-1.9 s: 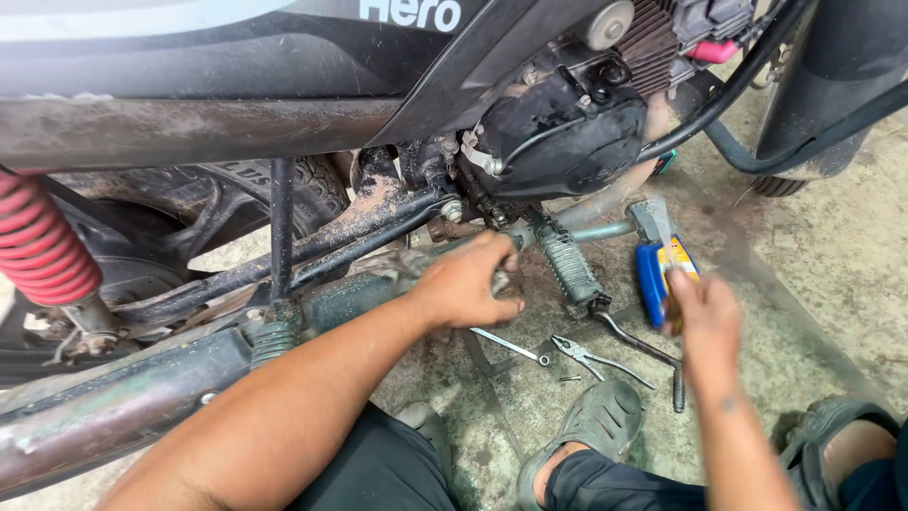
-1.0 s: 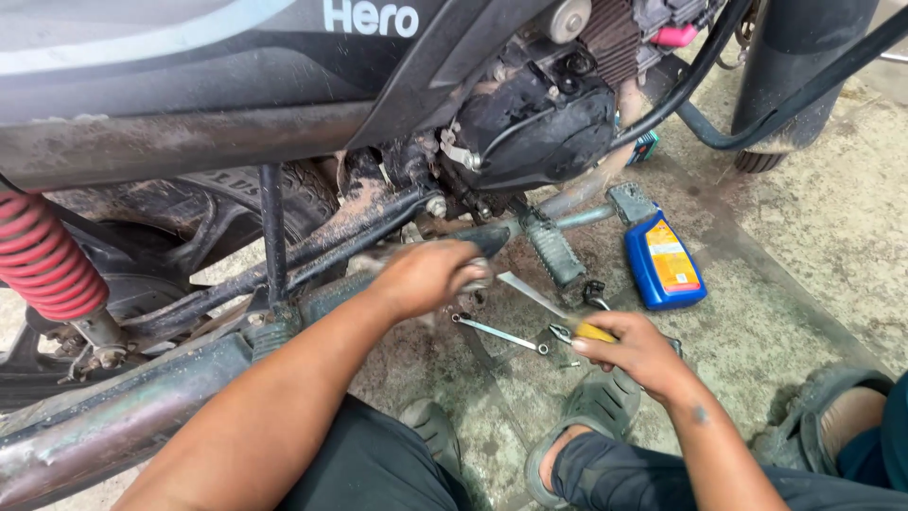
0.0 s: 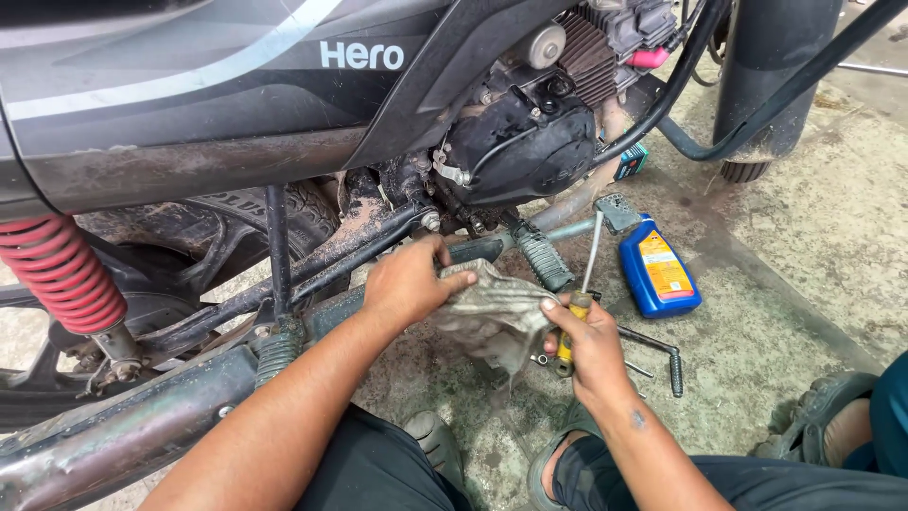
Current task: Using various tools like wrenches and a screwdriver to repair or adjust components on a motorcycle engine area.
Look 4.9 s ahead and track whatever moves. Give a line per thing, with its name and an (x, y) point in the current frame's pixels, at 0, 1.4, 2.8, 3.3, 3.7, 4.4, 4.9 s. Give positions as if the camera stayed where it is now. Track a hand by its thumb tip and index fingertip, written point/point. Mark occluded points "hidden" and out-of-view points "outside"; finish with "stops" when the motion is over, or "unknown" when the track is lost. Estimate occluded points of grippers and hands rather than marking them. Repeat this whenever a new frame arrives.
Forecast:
yellow-handled screwdriver: (580, 301) (496, 253) (559, 227) stops
dirty grey cloth rag: (492, 312) (470, 289) (479, 258) (471, 225) (474, 293) (481, 257) (475, 246)
left hand: (478, 284)/(443, 272) (471, 249)/(473, 246) (452, 255)/(440, 234) (488, 260)/(476, 248) (469, 310)/(469, 300) (467, 267)/(454, 232) (468, 248)/(449, 218)
right hand: (548, 304)/(554, 304) (478, 256)/(473, 256) (528, 218)/(529, 224) stops

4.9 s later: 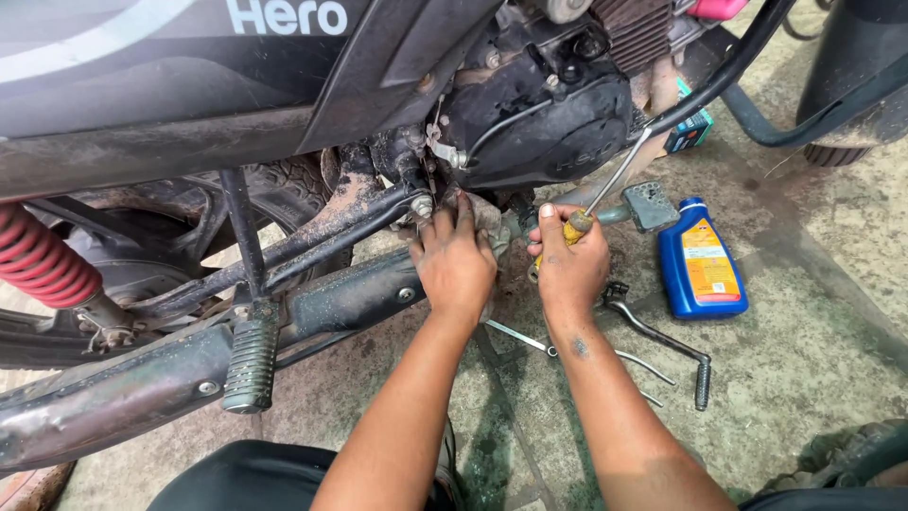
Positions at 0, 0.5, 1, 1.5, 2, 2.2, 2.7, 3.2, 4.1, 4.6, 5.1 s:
yellow-handled screwdriver: (585, 219) (584, 225) (572, 222) (571, 227) (572, 225) (570, 224) (572, 223) (576, 223) (548, 222) (586, 228) (525, 307)
dirty grey cloth rag: (487, 230) (466, 268) (475, 271) (478, 227) (509, 288) (497, 323) (497, 294) (514, 341) (497, 314) (508, 294) (362, 312)
left hand: (478, 232)/(459, 196) (445, 234)/(443, 211) (449, 240)/(455, 221) (458, 224)/(448, 196) (507, 292)/(505, 267) (494, 267)/(480, 253) (463, 267)/(450, 237) (531, 324)/(523, 301) (499, 271)/(476, 234) (446, 242)/(457, 241) (488, 304)/(487, 277)
right hand: (547, 207)/(548, 215) (546, 214)/(546, 217) (536, 210)/(539, 217) (534, 215)/(538, 218) (534, 216)/(536, 217) (527, 224)/(527, 216) (526, 246)/(525, 237) (542, 226)/(553, 226) (517, 247)/(525, 232) (557, 240)/(576, 231) (506, 330)/(501, 313)

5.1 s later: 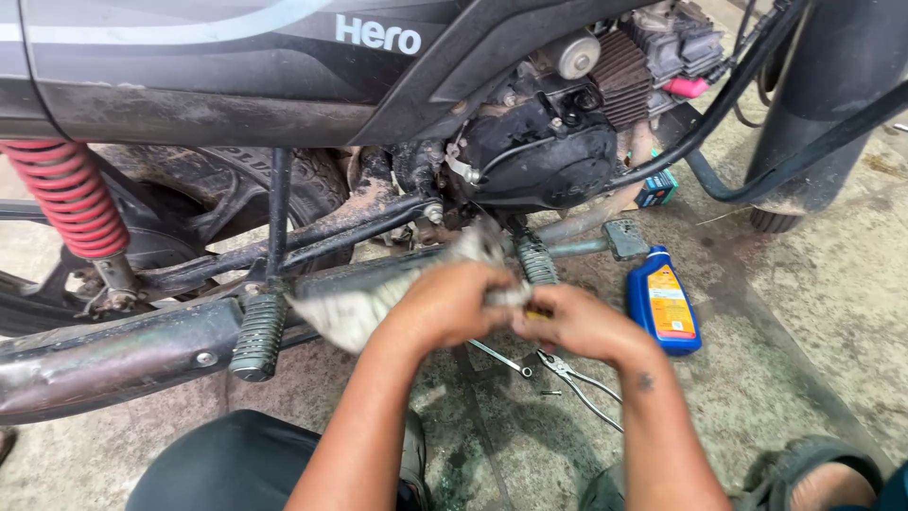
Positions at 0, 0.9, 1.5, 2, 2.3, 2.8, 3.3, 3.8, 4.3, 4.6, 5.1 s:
yellow-handled screwdriver: (533, 312) (560, 295) (522, 317) hidden hidden hidden hidden (519, 316) (508, 313) (500, 299) (521, 326)
dirty grey cloth rag: (397, 295) (483, 282) (497, 248) (498, 229) (501, 228) (508, 234) (509, 239) (520, 247) (500, 245) (485, 234) (475, 240)
left hand: (510, 298)/(508, 277) (484, 261)/(476, 232) (529, 261)/(500, 249) (535, 239)/(513, 229) (534, 231)/(498, 216) (548, 239)/(522, 236) (554, 260)/(488, 222) (556, 266)/(495, 229) (528, 269)/(493, 251) (493, 252)/(488, 252) (472, 233)/(469, 228)
right hand: (516, 329)/(510, 317) (559, 292)/(544, 279) (519, 287)/(508, 284) (528, 261)/(523, 268) (527, 250)/(525, 248) (522, 279)/(522, 272) (508, 285)/(499, 298) (502, 310)/(510, 299) (512, 296)/(500, 294) (518, 314)/(501, 315) (544, 346)/(528, 330)

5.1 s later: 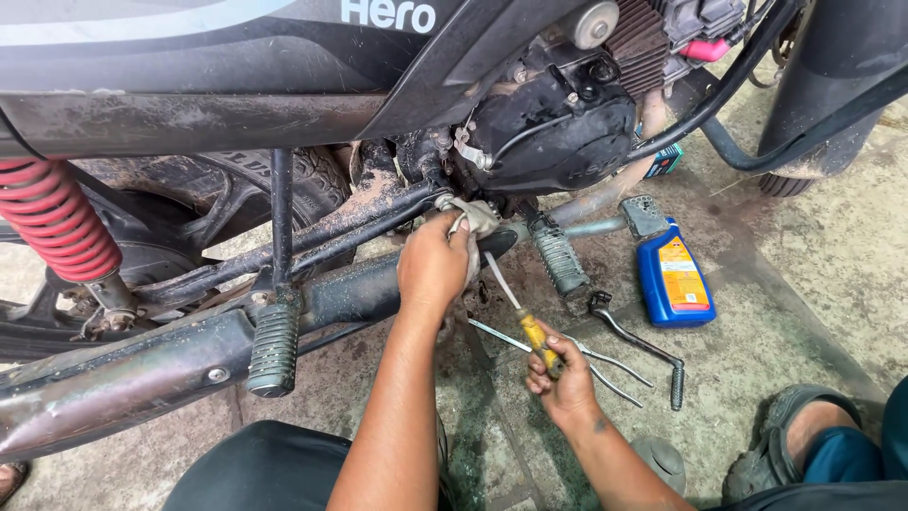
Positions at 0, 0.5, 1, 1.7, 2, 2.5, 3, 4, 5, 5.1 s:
yellow-handled screwdriver: (524, 318) (535, 323) hidden hidden hidden (526, 324) (517, 319) (500, 310) (529, 301) (529, 303)
dirty grey cloth rag: (471, 234) (535, 283) (466, 289) (457, 296) (453, 300) (445, 302) (439, 313) (498, 263) (483, 277) (480, 278)
left hand: (467, 227)/(463, 221) (544, 293)/(541, 275) (521, 268)/(499, 227) (526, 280)/(504, 237) (530, 275)/(507, 246) (530, 271)/(501, 241) (527, 269)/(502, 248) (474, 245)/(473, 236) (467, 233)/(456, 232) (470, 234)/(457, 233)
right hand: (550, 338)/(531, 321) (548, 335)/(534, 322) (541, 301)/(523, 285) (512, 308)/(520, 284) (515, 297)/(501, 301) (524, 292)/(511, 301) (524, 281)/(503, 306) (518, 319)/(492, 318) (548, 313)/(527, 320) (554, 318)/(527, 319)

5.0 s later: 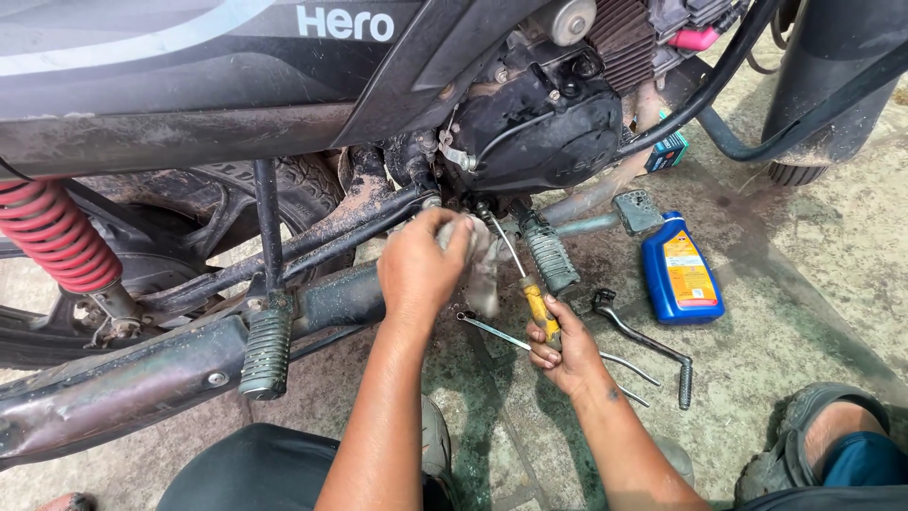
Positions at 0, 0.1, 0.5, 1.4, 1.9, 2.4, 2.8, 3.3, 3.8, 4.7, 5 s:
yellow-handled screwdriver: (529, 287) (530, 289) (517, 325) (533, 323) (519, 297) (514, 328) (528, 312) (520, 306) (510, 282) (498, 267) (493, 260)
dirty grey cloth rag: (477, 263) (474, 263) (468, 258) (476, 266) (479, 267) (481, 268) (514, 261) (513, 259) (507, 244) (501, 236) (504, 232)
left hand: (460, 219)/(450, 219) (462, 219)/(451, 220) (441, 205)/(425, 209) (461, 217)/(452, 219) (525, 273)/(513, 267) (468, 231)/(460, 232) (521, 273)/(508, 264) (507, 244)/(496, 244) (502, 235)/(494, 241) (488, 222)/(483, 232) (485, 216)/(477, 225)
right hand: (549, 299)/(529, 306) (554, 303)/(528, 305) (531, 329)/(520, 342) (556, 327)/(525, 331) (536, 309)/(524, 323) (538, 336)/(517, 342) (544, 321)/(534, 336) (534, 305)/(520, 316) (523, 282)/(508, 294) (522, 282)/(504, 283) (505, 274)/(482, 272)

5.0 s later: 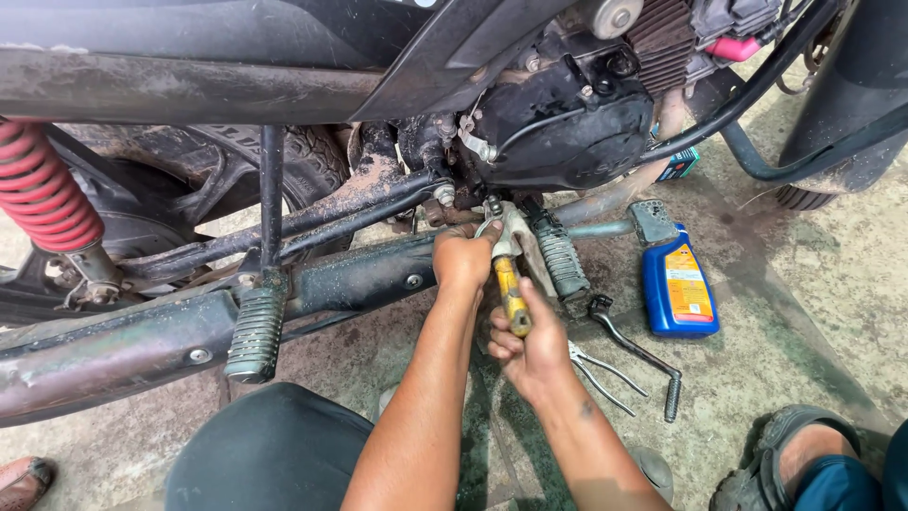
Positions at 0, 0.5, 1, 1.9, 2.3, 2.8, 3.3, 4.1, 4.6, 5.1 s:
yellow-handled screwdriver: (505, 270) (505, 270) (509, 280) (521, 276) (524, 261) (514, 291) (510, 284) (510, 285) (505, 281) (518, 266)
left hand: (499, 223)/(488, 231) (494, 225)/(481, 228) (505, 225)/(494, 226) (512, 233)/(496, 235) (510, 221)/(518, 230) (500, 222)/(512, 223) (499, 229)/(511, 227) (493, 224)/(505, 228) (489, 227)/(499, 226) (500, 220)/(511, 230)
right hand: (517, 286)/(492, 281) (511, 288)/(500, 282) (522, 286)/(502, 297) (514, 309)/(532, 274) (538, 286)/(528, 272) (513, 317)/(517, 255) (639, 290)/(661, 261) (780, 319)/(793, 304) (639, 307)/(667, 305) (518, 306)/(540, 261)

